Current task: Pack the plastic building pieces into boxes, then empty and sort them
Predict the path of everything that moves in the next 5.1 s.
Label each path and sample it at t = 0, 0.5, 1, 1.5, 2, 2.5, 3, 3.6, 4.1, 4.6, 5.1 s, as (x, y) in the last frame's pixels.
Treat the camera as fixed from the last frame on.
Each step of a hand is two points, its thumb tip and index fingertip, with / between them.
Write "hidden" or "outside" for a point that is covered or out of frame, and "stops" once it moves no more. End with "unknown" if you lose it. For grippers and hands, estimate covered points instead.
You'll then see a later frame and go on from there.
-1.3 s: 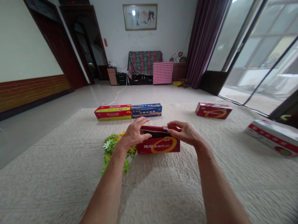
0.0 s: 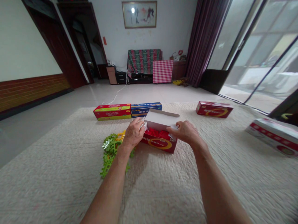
bunch of red plastic pieces: hidden hidden hidden hidden (154, 134) (155, 134) (155, 132) (120, 123) (126, 126) stops
left hand: (143, 126)/(146, 124) (134, 126)/(138, 125) (138, 128)/(143, 127) (148, 127)/(152, 127) (152, 136)/(151, 134) (151, 136)/(150, 135) (151, 133)/(152, 133) (119, 124)/(118, 123) (150, 131)/(153, 133) (151, 139)/(152, 137) (146, 125)/(149, 126)
right hand: (169, 128)/(175, 129) (169, 130)/(173, 125) (182, 130)/(179, 124) (176, 129)/(173, 123) stops

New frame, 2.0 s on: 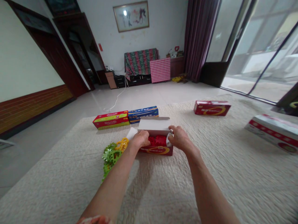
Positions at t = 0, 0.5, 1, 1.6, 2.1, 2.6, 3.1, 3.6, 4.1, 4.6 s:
bunch of red plastic pieces: (150, 141) (151, 140) (150, 140) (115, 135) (119, 140) (119, 140) (119, 140) (119, 140) (119, 140) hidden
bunch of red plastic pieces: hidden hidden hidden (148, 143) (148, 143) (147, 141) (146, 138) (120, 136) (115, 147) hidden
bunch of red plastic pieces: hidden hidden hidden hidden hidden hidden (157, 141) (157, 141) (156, 140) (115, 141)
left hand: (148, 142)/(147, 140) (147, 143)/(147, 141) (147, 140)/(148, 140) (115, 134)/(114, 134) (145, 139)/(148, 140) (148, 145)/(149, 143) (141, 134)/(144, 133) (123, 133)/(123, 132) (154, 137)/(155, 137) (113, 132)/(113, 130)

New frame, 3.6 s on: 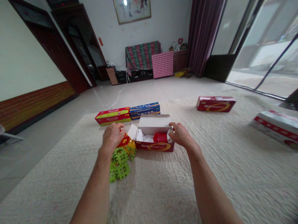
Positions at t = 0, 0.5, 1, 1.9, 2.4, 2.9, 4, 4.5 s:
bunch of red plastic pieces: (122, 132) (117, 142) hidden hidden hidden hidden hidden hidden
bunch of red plastic pieces: (158, 138) (158, 136) (117, 137) (119, 139) (119, 139) hidden hidden hidden
bunch of red plastic pieces: (162, 137) (162, 137) (162, 137) (162, 137) (161, 137) (124, 129) (115, 141) (115, 141)
left hand: (124, 130)/(125, 128) (155, 134)/(157, 133) (115, 129)/(115, 126) (161, 136)/(159, 140) (164, 137)/(164, 138) (125, 126)/(124, 123) (135, 131)/(135, 128) (136, 135)/(135, 129)
right hand: (172, 132)/(169, 125) (172, 132)/(169, 125) (172, 132)/(169, 125) (171, 132)/(169, 125) (171, 134)/(169, 125) (171, 133)/(169, 125) (173, 123)/(171, 123) (169, 130)/(169, 118)

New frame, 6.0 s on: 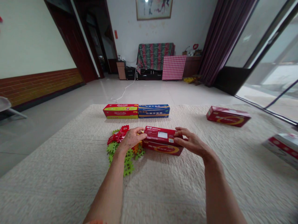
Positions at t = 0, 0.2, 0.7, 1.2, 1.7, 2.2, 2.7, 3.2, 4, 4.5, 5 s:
red cardboard box with white label: (162, 140) (162, 140) (162, 140) (181, 130) (193, 119) (192, 112) stops
long blue cardboard box: (154, 111) (154, 111) (154, 111) (154, 111) (154, 111) (154, 111) (155, 111) (169, 127) (170, 152) (165, 147) (165, 148)
left hand: (146, 135)/(146, 130) (145, 136)/(146, 130) (144, 134)/(144, 134) (168, 127)/(167, 126) (180, 116)/(180, 116) (171, 108)/(170, 106) (158, 112)/(157, 112) (168, 127)/(168, 128) (155, 143)/(156, 141) (146, 145)/(151, 139) (145, 144)/(152, 137)
right hand: (175, 140)/(174, 137) (175, 141)/(173, 138) (171, 145)/(170, 140) (195, 133)/(192, 129) (186, 132)/(188, 128) (186, 123)/(188, 120) (186, 123)/(186, 122) (194, 126)/(191, 125) (185, 156)/(182, 145) (182, 151)/(177, 140) (180, 147)/(177, 145)

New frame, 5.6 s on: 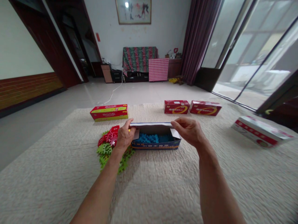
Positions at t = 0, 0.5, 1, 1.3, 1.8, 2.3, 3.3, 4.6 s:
bunch of blue plastic pieces: (164, 138) (164, 138) (164, 138) (164, 138) (164, 138) (164, 138) (172, 137) (120, 131)
left hand: (133, 126)/(134, 120) (133, 124)/(133, 118) (139, 133)/(146, 130) (128, 131)/(136, 129) (130, 132)/(134, 131) (156, 136)/(159, 136) (169, 141)/(170, 137) (123, 128)/(119, 123)
right hand: (172, 123)/(173, 128) (166, 130)/(164, 121) (173, 131)/(167, 124) (181, 127)/(176, 123) (175, 130)/(172, 125) (177, 131)/(172, 126) stops

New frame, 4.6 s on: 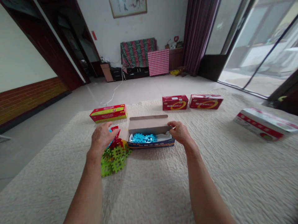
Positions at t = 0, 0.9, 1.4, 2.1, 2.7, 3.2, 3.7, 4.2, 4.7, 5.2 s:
bunch of blue plastic pieces: (110, 135) (104, 136) (104, 136) (104, 136) (104, 136) (104, 136) (104, 136) (104, 136) (104, 136) hidden
bunch of blue plastic pieces: (149, 138) (148, 141) (148, 142) (113, 129) (108, 147) stops
bunch of blue plastic pieces: (138, 138) (138, 138) (138, 138) (138, 138) (141, 139) (139, 143) (139, 142) (138, 137) (124, 140) (112, 142)
left hand: (118, 129)/(115, 124) (150, 140)/(156, 145) (144, 142)/(153, 142) (109, 131)/(120, 125) (141, 141)/(148, 140) (138, 142)/(144, 145) (134, 141)/(137, 144) (133, 138)/(137, 139) unknown
right hand: (173, 130)/(168, 124) (173, 130)/(168, 124) (173, 130)/(168, 124) (172, 130)/(168, 124) (172, 130)/(168, 124) (172, 130)/(168, 125) (171, 130)/(167, 125) (172, 130)/(167, 125) (172, 130)/(167, 125) (169, 124)/(171, 120)

